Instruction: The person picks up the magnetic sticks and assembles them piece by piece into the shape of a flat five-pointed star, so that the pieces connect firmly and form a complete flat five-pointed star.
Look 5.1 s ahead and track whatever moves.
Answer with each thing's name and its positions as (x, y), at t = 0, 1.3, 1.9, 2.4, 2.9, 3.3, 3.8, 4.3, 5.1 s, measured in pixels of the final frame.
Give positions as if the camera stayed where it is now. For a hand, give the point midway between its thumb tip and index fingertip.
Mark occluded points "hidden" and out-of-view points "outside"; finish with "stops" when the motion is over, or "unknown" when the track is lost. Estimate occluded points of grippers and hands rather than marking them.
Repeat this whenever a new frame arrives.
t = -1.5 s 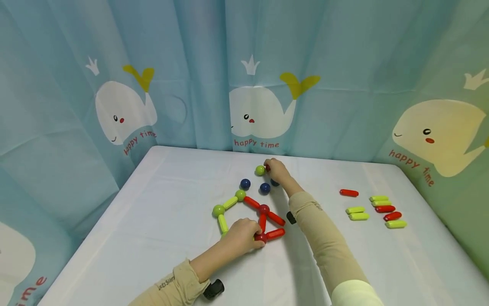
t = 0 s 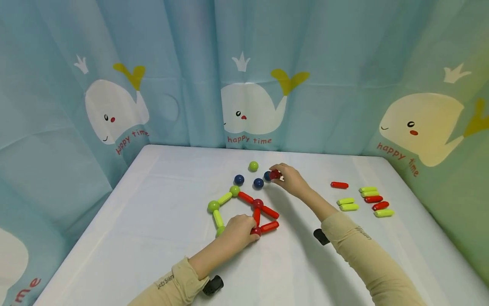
magnetic stick and ball star frame: (237, 213) (237, 214) (237, 214) (238, 215) (239, 218) (239, 220) (236, 222) (233, 221) (230, 221)
red magnetic ball: (276, 174) (285, 216) (282, 222) (283, 224) (284, 237) (282, 245) (275, 254) (255, 267) (242, 266)
left hand: (265, 237) (265, 238) (265, 238) (264, 240) (261, 245) (259, 248) (250, 250) (234, 250) (243, 231)
right hand: (281, 176) (293, 218) (289, 224) (290, 228) (305, 221) (324, 203) (345, 199) (347, 192) (347, 186)

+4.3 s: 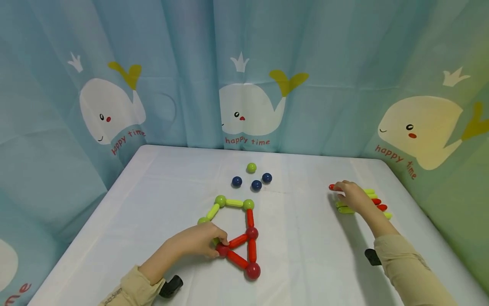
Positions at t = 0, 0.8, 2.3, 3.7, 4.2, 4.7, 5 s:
magnetic stick and ball star frame: (230, 224) (227, 224) (228, 220) (232, 214) stops
red magnetic ball: (253, 270) (239, 270) (239, 270) (250, 254) (250, 253) (251, 257) (251, 257)
red magnetic stick: (335, 187) (335, 188) (320, 190) (273, 210) (264, 214) (263, 217) (264, 219)
left hand: (231, 254) (241, 234) (259, 234) (263, 221) (263, 219) (263, 222) (264, 223)
right hand: (345, 194) (345, 189) (332, 191) (282, 212) (274, 215) (274, 217) (275, 219)

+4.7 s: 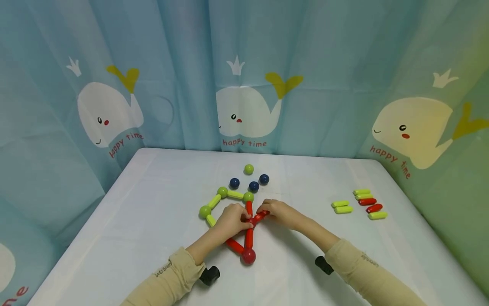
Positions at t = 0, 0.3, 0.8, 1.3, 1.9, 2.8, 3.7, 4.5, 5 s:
lime green magnetic stick: (340, 204) (340, 204) (340, 204) (340, 204) (340, 204) (336, 200) (318, 195) (294, 195) (280, 197)
right hand: (271, 217) (272, 219) (275, 217) (304, 208) (340, 203) (344, 203) (327, 195) (304, 196) (289, 197)

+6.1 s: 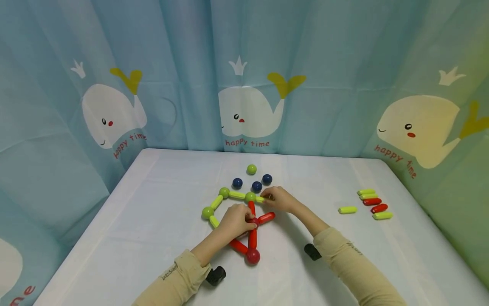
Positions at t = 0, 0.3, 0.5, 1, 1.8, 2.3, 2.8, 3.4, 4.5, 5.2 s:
red magnetic ball: (253, 256) (253, 256) (253, 256) (247, 257) (231, 260) stops
red magnetic stick: (266, 218) (266, 218) (266, 218) (263, 219) (254, 222) stops
lime green magnetic stick: (264, 200) (264, 200) (263, 201) (263, 203) (256, 205) stops
dark blue magnetic ball: (267, 179) (267, 179) (267, 179) (267, 179) (267, 179) (267, 179) (267, 179) (267, 179) (272, 180) (272, 192)
left hand: (264, 224) (265, 224) (264, 225) (260, 226) (250, 227) stops
right hand: (271, 200) (272, 201) (272, 201) (272, 203) (264, 205) (263, 203) (274, 186) (274, 179) (279, 182) (279, 192)

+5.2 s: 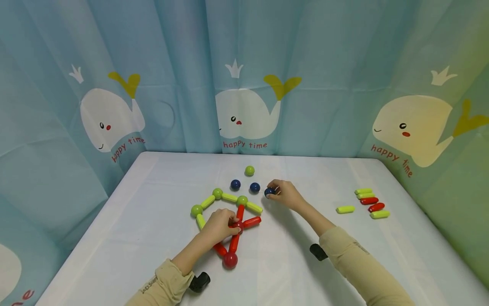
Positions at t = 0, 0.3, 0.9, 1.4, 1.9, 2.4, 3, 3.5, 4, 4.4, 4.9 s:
magnetic stick and ball star frame: (223, 218) (223, 218) (222, 218) (222, 218) (224, 218) (229, 221) (232, 224) (232, 226) (230, 223) stops
red magnetic ball: (230, 260) (230, 260) (230, 260) (230, 260) (228, 262) (222, 269) (214, 270) (207, 267) (192, 251) (184, 244) (185, 244)
red magnetic stick: (252, 223) (252, 223) (252, 223) (252, 223) (253, 226) (257, 239) (256, 248) (251, 250) (238, 250) (226, 251) (231, 253)
lime green magnetic stick: (254, 207) (254, 207) (254, 207) (254, 207) (256, 212) (263, 224) (266, 235) (263, 239) (253, 244) (244, 248) (246, 247)
dark blue magnetic ball: (270, 193) (270, 198) (269, 212) (265, 215) (267, 220) (272, 238) (272, 251) (268, 255) (250, 262) (237, 265) (240, 264)
left hand: (249, 229) (249, 228) (248, 229) (249, 228) (250, 230) (254, 241) (251, 248) (247, 248) (235, 243) (226, 241) (245, 233)
right hand: (277, 193) (278, 198) (277, 212) (273, 217) (275, 222) (286, 234) (318, 211) (336, 206) (343, 207) (347, 211) (348, 211)

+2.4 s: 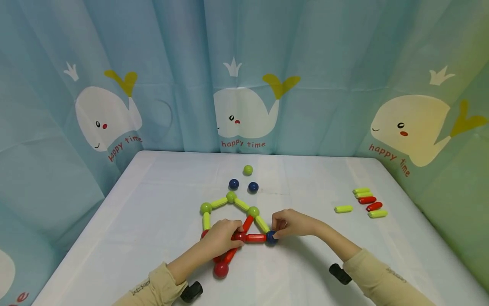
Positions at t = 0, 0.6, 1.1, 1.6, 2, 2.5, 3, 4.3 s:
red magnetic ball: (221, 269) (212, 271) (206, 267) (190, 251) (182, 245) stops
red magnetic stick: (256, 239) (254, 248) (250, 251) (236, 251) (225, 251) (230, 254) stops
lime green magnetic stick: (262, 224) (264, 235) (262, 239) (252, 244) (242, 248) stops
dark blue magnetic ball: (271, 238) (271, 252) (267, 256) (249, 263) (236, 266) stops
lime green magnetic stick: (344, 209) (344, 209) (344, 209) (344, 209) (341, 207) (342, 208) (343, 208) (333, 208)
left hand: (252, 241) (249, 248) (246, 249) (233, 244) (225, 241) (243, 233) (258, 233) (262, 230)
right hand: (284, 234) (316, 211) (334, 206) (341, 207) (345, 210) (347, 211) (348, 212) (341, 210)

